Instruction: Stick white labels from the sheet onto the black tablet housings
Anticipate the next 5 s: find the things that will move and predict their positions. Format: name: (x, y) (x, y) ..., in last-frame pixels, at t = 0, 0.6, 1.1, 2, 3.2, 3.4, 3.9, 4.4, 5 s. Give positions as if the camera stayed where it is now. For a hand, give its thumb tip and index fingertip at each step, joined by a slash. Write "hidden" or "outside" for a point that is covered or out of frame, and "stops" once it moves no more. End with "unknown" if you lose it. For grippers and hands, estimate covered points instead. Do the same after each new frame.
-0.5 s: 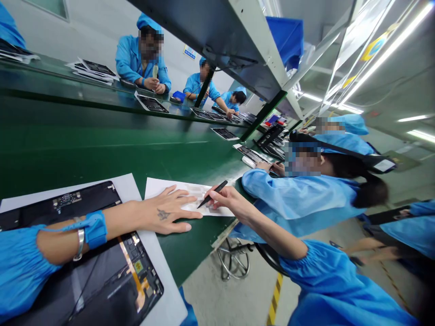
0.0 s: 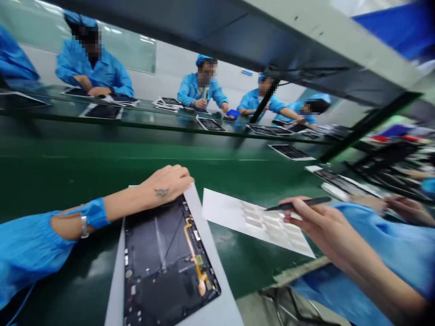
black tweezers: (298, 205) (186, 182) (185, 183) (184, 183) (182, 189) (179, 192) (178, 195) (197, 186) (198, 187)
black tablet housing on white liner: (167, 261) (158, 259) (156, 255) (157, 258) (160, 256) stops
small white label: (261, 211) (168, 198) (169, 198) (168, 198) (169, 199) (168, 200) (166, 200) (169, 199) (172, 199)
left hand: (192, 192)/(193, 190) (151, 194)/(158, 200) (152, 196)/(161, 202) (153, 196)/(160, 202) (149, 199)/(163, 202) (149, 198)/(162, 202) (150, 198)/(160, 203) (151, 199)/(164, 201) (148, 200)/(168, 201)
right hand: (288, 197)/(278, 206) (179, 178)/(182, 191) (179, 179)/(185, 194) (178, 178)/(183, 192) (176, 187)/(175, 193) (172, 191)/(169, 195) (172, 197)/(167, 198) (189, 184)/(188, 193) (191, 183)/(191, 195)

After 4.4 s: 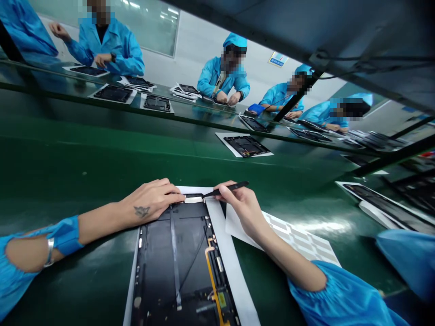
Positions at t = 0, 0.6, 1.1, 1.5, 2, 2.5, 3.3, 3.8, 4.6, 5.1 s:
black tweezers: (226, 189) (225, 190) (226, 185) (233, 181) (187, 195) (208, 192) (213, 206) (215, 205) (206, 204) (219, 188)
left hand: (172, 197)/(184, 200) (168, 197)/(188, 201) (170, 198)/(189, 198) (176, 197)/(196, 197) (168, 197)/(180, 199) (170, 200)/(180, 200) (170, 199)/(180, 200) (169, 198)/(180, 199) (167, 195)/(180, 198) (170, 188)/(178, 185)
right hand: (217, 186)/(213, 195) (218, 185)/(215, 197) (220, 182)/(213, 186) (220, 180)/(211, 184) (190, 195)/(187, 200) (204, 194)/(199, 198) (206, 201)/(199, 207) (209, 201)/(197, 207) (200, 202)/(186, 201) (211, 186)/(204, 191)

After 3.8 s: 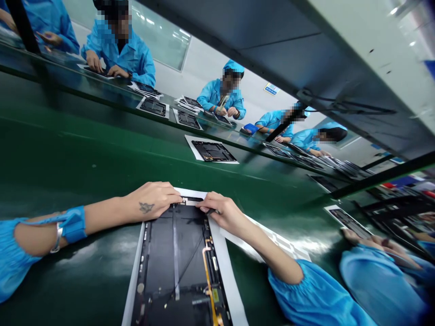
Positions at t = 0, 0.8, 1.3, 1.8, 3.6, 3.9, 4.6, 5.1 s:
black tweezers: (212, 211) (204, 210) (217, 195) (230, 185) (306, 228) (315, 241) (298, 232) (301, 232)
black tablet housing on white liner: (179, 263) (179, 264) (183, 259) (158, 169) (139, 122) hidden hidden hidden
left hand: (169, 201)/(179, 203) (168, 197)/(179, 201) (171, 191)/(178, 189) (136, 132)/(135, 133) (233, 278)/(233, 269) (265, 263)/(274, 245) (268, 257)/(276, 250) (263, 256)/(275, 252)
right hand: (207, 207)/(195, 211) (199, 207)/(185, 205) (210, 193)/(203, 197) (226, 179)/(216, 181) (295, 225)/(284, 217) (314, 236)/(303, 239) (298, 228)/(286, 232) (299, 227)/(289, 232)

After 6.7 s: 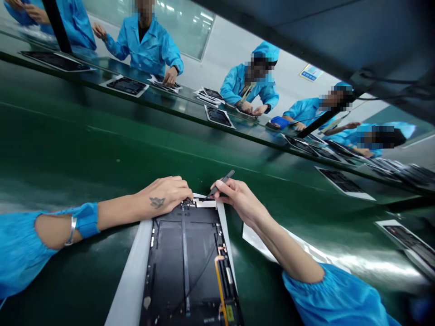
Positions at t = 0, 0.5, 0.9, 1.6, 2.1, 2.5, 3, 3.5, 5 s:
black tweezers: (220, 184) (220, 184) (220, 184) (218, 196) (217, 201) (222, 202) (237, 195) (237, 195) (221, 203)
left hand: (187, 195)/(190, 202) (187, 196)/(190, 202) (183, 196)/(191, 203) (182, 197)/(190, 203) (183, 196)/(190, 203) (183, 198)/(191, 203) (179, 198)/(199, 205) (177, 197)/(198, 206) (181, 198)/(192, 204)
right hand: (214, 180)/(214, 191) (214, 180)/(216, 192) (214, 180)/(216, 193) (212, 194)/(205, 199) (210, 199)/(202, 201) (217, 202)/(210, 202) (232, 190)/(226, 195) (232, 190)/(225, 196) (215, 203)/(209, 205)

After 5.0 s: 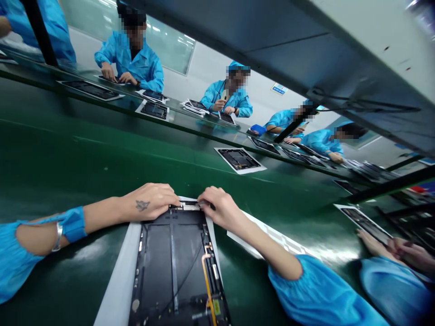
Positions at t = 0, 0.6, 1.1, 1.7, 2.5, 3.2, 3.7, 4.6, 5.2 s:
black tweezers: (207, 205) (205, 207) (206, 202) (228, 184) (223, 186) (359, 190) (346, 259) (340, 267) (381, 250)
black tablet housing on white liner: (177, 267) (177, 268) (178, 263) (173, 122) (91, 118) stops
black tablet housing on white liner: (239, 159) (239, 159) (239, 159) (239, 159) (233, 149) (208, 191) (177, 241) stops
left hand: (170, 202)/(180, 207) (171, 202)/(181, 208) (171, 195)/(175, 194) (136, 112)/(130, 106) (203, 157)/(207, 154) unknown
right hand: (202, 205)/(196, 208) (200, 207)/(190, 207) (201, 200)/(192, 201) (223, 179)/(215, 186) (219, 180)/(212, 187) (370, 188)/(312, 176) (343, 253)/(322, 250) (333, 260)/(319, 265) (382, 245)/(351, 242)

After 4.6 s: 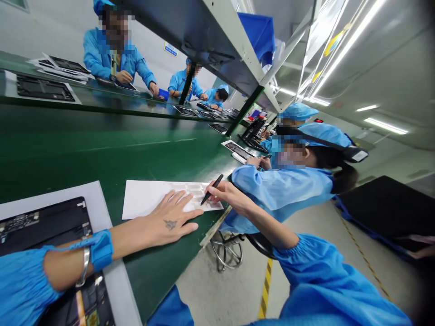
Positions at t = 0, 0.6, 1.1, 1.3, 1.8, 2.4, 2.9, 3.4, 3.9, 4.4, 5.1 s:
black tweezers: (212, 189) (216, 169) (56, 188) (68, 190) (68, 188) (67, 189) (68, 188) (64, 202) (59, 213) (102, 187) (103, 188)
black tablet housing on white liner: (51, 267) (51, 267) outside outside outside outside (41, 324) outside outside (32, 325) (27, 324)
small white label: hidden (189, 182) (41, 234) (58, 228) (60, 225) (60, 226) (60, 225) (57, 226) (50, 229) (65, 224) (67, 222)
left hand: (196, 225)/(201, 212) (152, 212)/(161, 197) (7, 236)/(35, 235) (3, 242)/(44, 235) (7, 242)/(43, 238) (7, 242)/(42, 238) (5, 246)/(54, 231) (8, 245)/(45, 236) (6, 245)/(44, 236) (8, 246)/(56, 229) (3, 246)/(57, 229)
right hand: (206, 188)/(205, 195) (213, 166)/(207, 171) (19, 192)/(61, 201) (35, 192)/(73, 200) (41, 190)/(80, 200) (38, 191)/(80, 200) (35, 193)/(77, 200) (39, 207)/(56, 216) (36, 221)/(40, 229) (86, 185)/(98, 195) (85, 188)/(98, 196)

